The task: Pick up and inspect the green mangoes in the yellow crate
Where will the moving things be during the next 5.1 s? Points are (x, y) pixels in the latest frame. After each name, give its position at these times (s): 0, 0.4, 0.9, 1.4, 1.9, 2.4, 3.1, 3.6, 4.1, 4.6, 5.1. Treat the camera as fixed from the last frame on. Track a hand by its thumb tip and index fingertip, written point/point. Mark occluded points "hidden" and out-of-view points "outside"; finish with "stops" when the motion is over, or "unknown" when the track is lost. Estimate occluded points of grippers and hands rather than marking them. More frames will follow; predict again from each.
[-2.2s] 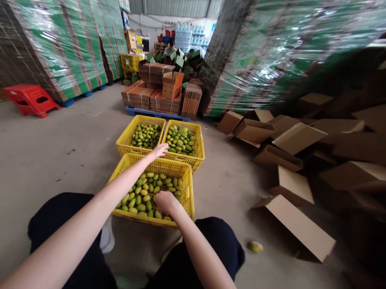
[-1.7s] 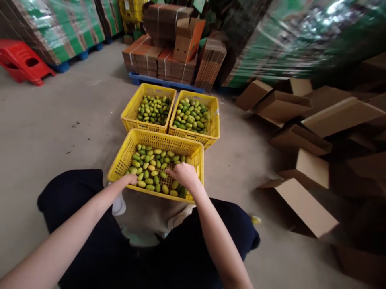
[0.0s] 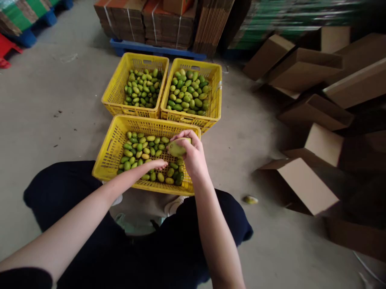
yellow-green mango: (178, 147) (170, 164) (161, 170) (165, 162) (166, 159) (157, 151) (153, 143) (150, 135) (152, 142) (151, 134) (148, 136)
small green mango: hidden hidden hidden (156, 147) (142, 148) (137, 139) (137, 139) (135, 134) (137, 138) (129, 127) (133, 133)
right hand: (179, 136)/(177, 138) (174, 140)/(167, 156) (162, 147)/(154, 165) (165, 144)/(164, 147) (165, 145)/(167, 146) (156, 136)/(159, 140) (150, 140)/(156, 134) (143, 143)/(152, 130) (152, 128)/(149, 134) (149, 135)/(160, 125) (143, 142)/(154, 131)

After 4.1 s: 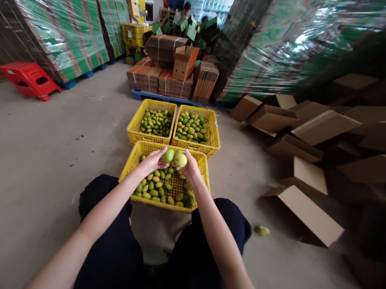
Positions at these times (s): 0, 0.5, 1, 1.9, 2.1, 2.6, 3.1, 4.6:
small green mango: (168, 156) (165, 147) (168, 151) (167, 155) (166, 155) (166, 151) (166, 152) (164, 154)
left hand: (168, 147)/(171, 154) (169, 151)/(161, 143) (170, 157)/(169, 146) (167, 154)/(167, 153) (165, 153)/(165, 153) (162, 150)/(164, 150) (169, 155)/(170, 153) (169, 150)/(166, 151)
right hand: (183, 148)/(177, 153) (181, 153)/(187, 148) (176, 158)/(182, 151) (173, 156)/(179, 155) (176, 154)/(176, 155) (180, 153)/(178, 154) (173, 157)/(173, 155) (175, 155)/(175, 157)

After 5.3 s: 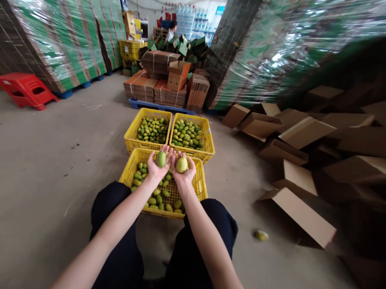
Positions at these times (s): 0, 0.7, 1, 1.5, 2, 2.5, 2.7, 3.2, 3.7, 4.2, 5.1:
small green mango: (161, 159) (163, 161) (163, 161) (164, 158) (164, 156) (163, 156) (164, 156) (167, 154) (168, 155) (168, 157) (164, 156)
left hand: (155, 151)/(163, 145) (156, 154)/(164, 147) (159, 154)/(165, 147) (161, 155)/(168, 150) (161, 153)/(167, 149) (162, 154)/(166, 150) (163, 154)/(168, 151) (166, 151)/(168, 150) (172, 158)/(169, 149) (172, 162)/(169, 152) (163, 155)/(163, 148)
right hand: (187, 157)/(185, 154) (185, 160)/(184, 155) (184, 160)/(182, 156) (183, 159)/(181, 153) (181, 155)/(180, 154) (179, 154)/(178, 155) (182, 154)/(178, 155) (178, 153)/(178, 155) (172, 164)/(178, 153) (169, 169)/(176, 152) (181, 161)/(184, 155)

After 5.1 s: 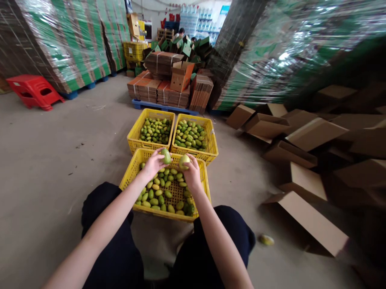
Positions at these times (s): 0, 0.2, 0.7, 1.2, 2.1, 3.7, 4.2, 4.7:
small green mango: (166, 157) (162, 158) (164, 160) (164, 160) (162, 166) hidden hidden hidden
left hand: (165, 156)/(165, 149) (162, 151)/(169, 150) (164, 153)/(166, 147) (162, 155)/(166, 148) (162, 160)/(167, 157) (155, 203)/(152, 204) (153, 202)/(151, 206) unknown
right hand: (183, 162)/(186, 155) (187, 156)/(184, 153) (190, 156)/(184, 156) (182, 159)/(178, 156) (187, 158)/(187, 159) unknown

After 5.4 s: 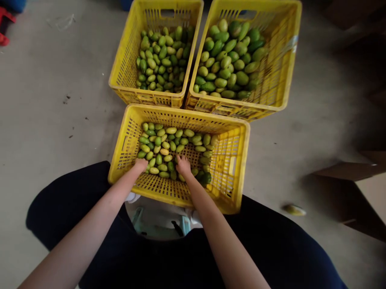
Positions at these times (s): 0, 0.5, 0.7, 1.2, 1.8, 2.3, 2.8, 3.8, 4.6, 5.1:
light green mango: hidden (154, 144) (159, 126) (159, 167) (160, 172) (169, 165) (163, 168) outside outside (116, 231)
plump green mango: hidden (181, 136) (183, 143) (204, 185) (196, 185) (202, 190) (189, 179) outside outside outside
left hand: (146, 172)/(148, 164) (154, 154)/(154, 143) (164, 140)/(164, 123) (163, 196)/(163, 152) (171, 203)/(163, 153) (175, 185)/(176, 152) (155, 169)/(169, 151) outside outside/(135, 254) (111, 227)/(123, 221)
right hand: (177, 166)/(176, 156) (174, 139)/(179, 136) (178, 134)/(182, 138) (200, 211)/(219, 177) (183, 204)/(205, 171) (194, 200)/(213, 181) (201, 194)/(189, 158) outside outside outside/(189, 277)

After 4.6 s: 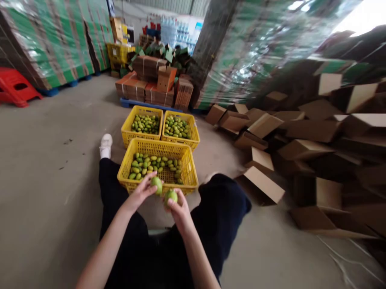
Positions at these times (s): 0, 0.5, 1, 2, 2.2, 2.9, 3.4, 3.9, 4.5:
light green mango: (156, 185) (143, 176) (144, 178) (150, 180) (157, 169) (158, 165) (153, 164) (152, 167) (153, 167)
plump green mango: (171, 197) (182, 188) (188, 174) (172, 170) (174, 165) (170, 166) (171, 168) stops
left hand: (157, 184)/(159, 172) (141, 173)/(147, 170) (144, 170)/(150, 173) (151, 172)/(154, 172) (153, 160)/(156, 162) (150, 155)/(155, 159) (148, 156)/(154, 159) (149, 159)/(153, 161) (152, 160)/(157, 161)
right hand: (169, 197)/(173, 192) (183, 183)/(182, 185) (191, 169)/(187, 169) (175, 164)/(170, 162) (174, 165)/(174, 161) (173, 161)/(171, 158) (169, 160)/(170, 163) (171, 161)/(170, 163) (174, 158)/(165, 162)

